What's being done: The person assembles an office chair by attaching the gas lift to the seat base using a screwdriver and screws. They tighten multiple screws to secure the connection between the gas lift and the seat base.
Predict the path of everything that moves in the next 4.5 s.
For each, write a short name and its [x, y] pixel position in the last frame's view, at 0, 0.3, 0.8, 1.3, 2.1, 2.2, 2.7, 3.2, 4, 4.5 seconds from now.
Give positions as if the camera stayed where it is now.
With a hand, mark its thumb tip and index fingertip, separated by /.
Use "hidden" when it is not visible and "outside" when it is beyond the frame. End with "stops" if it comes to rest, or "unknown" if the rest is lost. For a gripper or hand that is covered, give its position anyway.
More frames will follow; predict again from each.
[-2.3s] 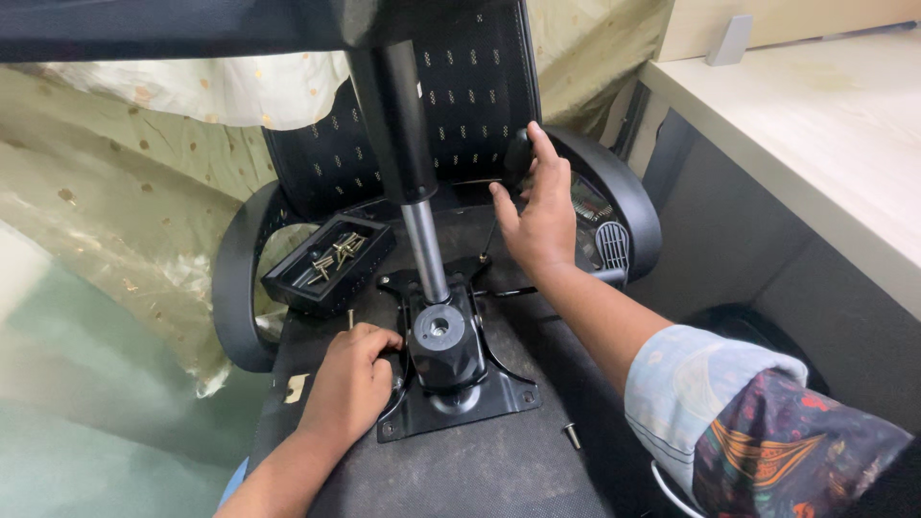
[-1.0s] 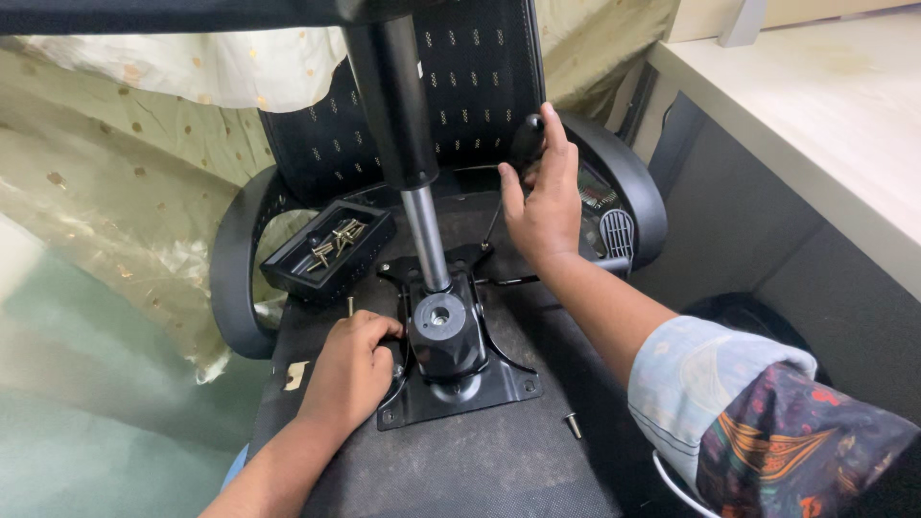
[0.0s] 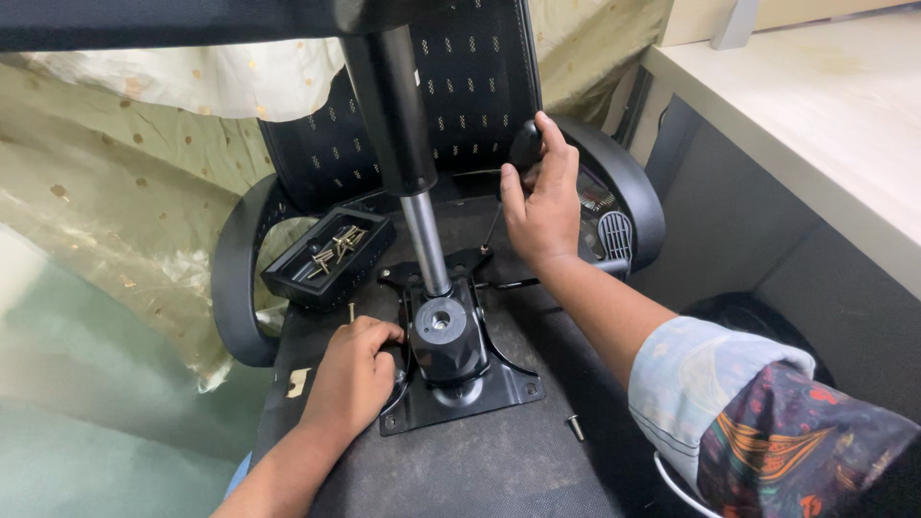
left hand: [379, 355]/[397, 339] [380, 356]/[398, 338] [380, 356]/[397, 339] [380, 355]/[398, 340] [379, 355]/[398, 340] [380, 355]/[397, 341] [379, 356]/[397, 339] [380, 354]/[397, 338] [393, 352]/[394, 301] [393, 351]/[395, 306]
right hand: [509, 173]/[544, 118] [516, 168]/[555, 111] [514, 173]/[556, 115] [511, 164]/[550, 108] [519, 166]/[556, 110] [513, 173]/[552, 118] [520, 169]/[560, 109] stops

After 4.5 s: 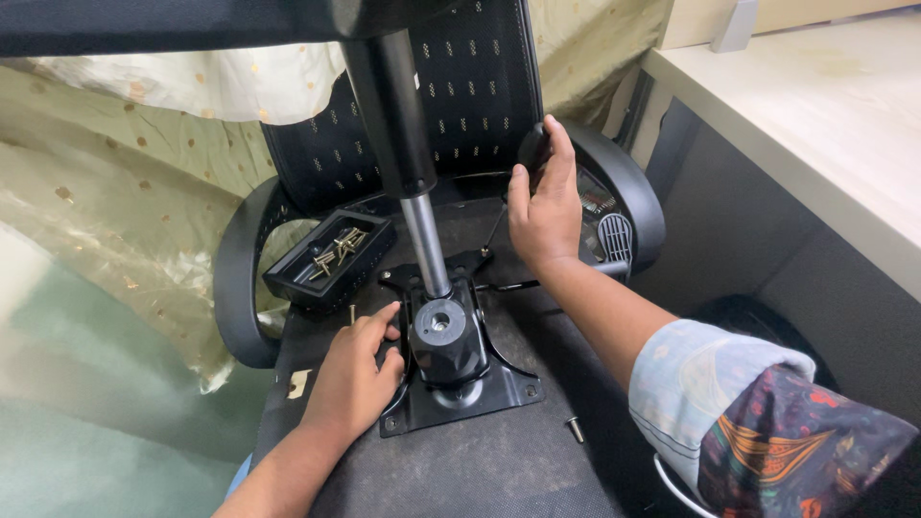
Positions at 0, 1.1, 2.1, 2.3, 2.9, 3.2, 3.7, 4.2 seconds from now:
right hand: [517, 167]/[556, 112] [516, 172]/[552, 114] [507, 170]/[549, 113] [511, 175]/[554, 118] [499, 175]/[546, 116] [499, 172]/[546, 113] [507, 173]/[552, 114] [508, 176]/[551, 116]

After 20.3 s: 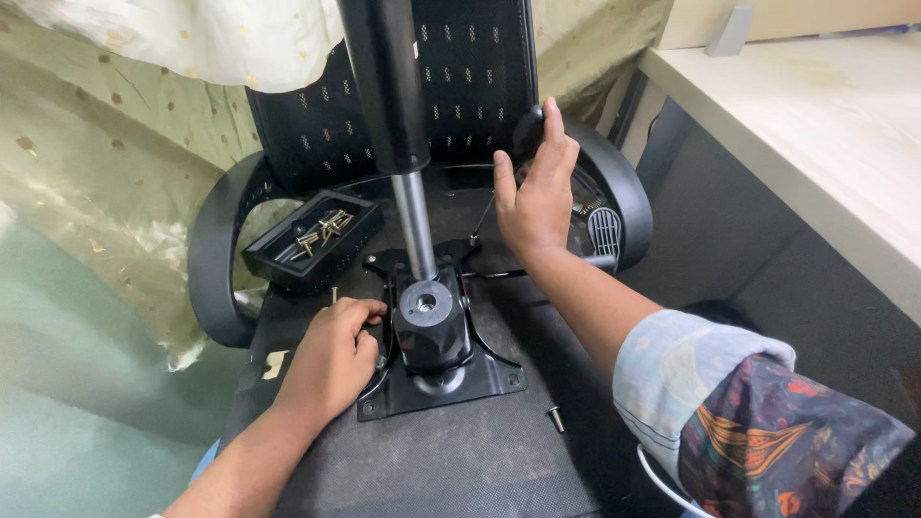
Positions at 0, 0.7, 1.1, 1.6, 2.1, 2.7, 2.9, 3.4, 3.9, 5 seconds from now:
right hand: [501, 157]/[560, 99] [499, 157]/[555, 101] [500, 160]/[553, 110] [503, 160]/[553, 108] [504, 163]/[552, 104] [496, 154]/[549, 103] [506, 160]/[553, 105] [498, 158]/[547, 102] [482, 161]/[547, 101] [484, 163]/[546, 101]

